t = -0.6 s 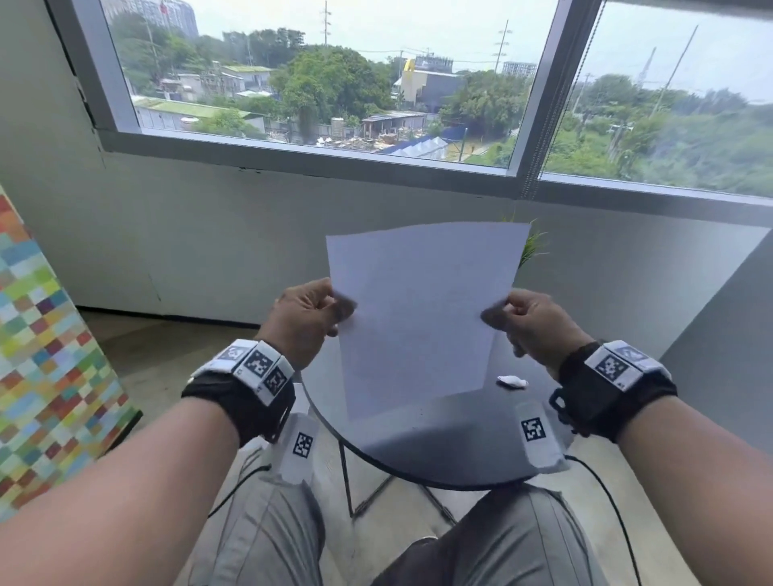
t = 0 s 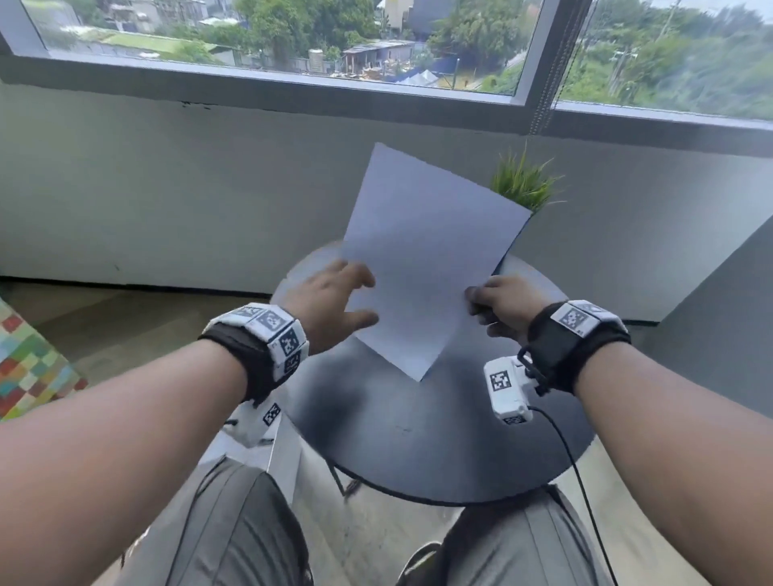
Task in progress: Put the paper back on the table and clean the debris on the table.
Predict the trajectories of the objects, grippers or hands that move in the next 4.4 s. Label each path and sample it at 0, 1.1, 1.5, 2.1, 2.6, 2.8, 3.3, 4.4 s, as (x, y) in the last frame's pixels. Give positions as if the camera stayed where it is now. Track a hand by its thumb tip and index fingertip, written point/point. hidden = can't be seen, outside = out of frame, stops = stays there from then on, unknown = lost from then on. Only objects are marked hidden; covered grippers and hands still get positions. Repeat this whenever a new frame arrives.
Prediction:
white sheet of paper: (429, 254) (398, 272) stops
white plastic trash bin: (260, 459) (260, 459) (260, 459) (260, 459) (260, 459) (260, 459) (255, 450) (156, 498)
left hand: (376, 310)/(370, 280) (356, 347)/(314, 308) (425, 423)/(404, 362) (463, 429)/(458, 404) (323, 316)/(334, 325) (224, 368)/(221, 371) (223, 435)/(212, 441) (203, 450)/(200, 463)
right hand: (467, 295)/(470, 300) (450, 359)/(467, 331) (476, 370)/(497, 341) (475, 433)/(496, 389) (412, 471)/(418, 402) (459, 388)/(484, 365) (416, 449)/(458, 407) (237, 465)/(285, 401)

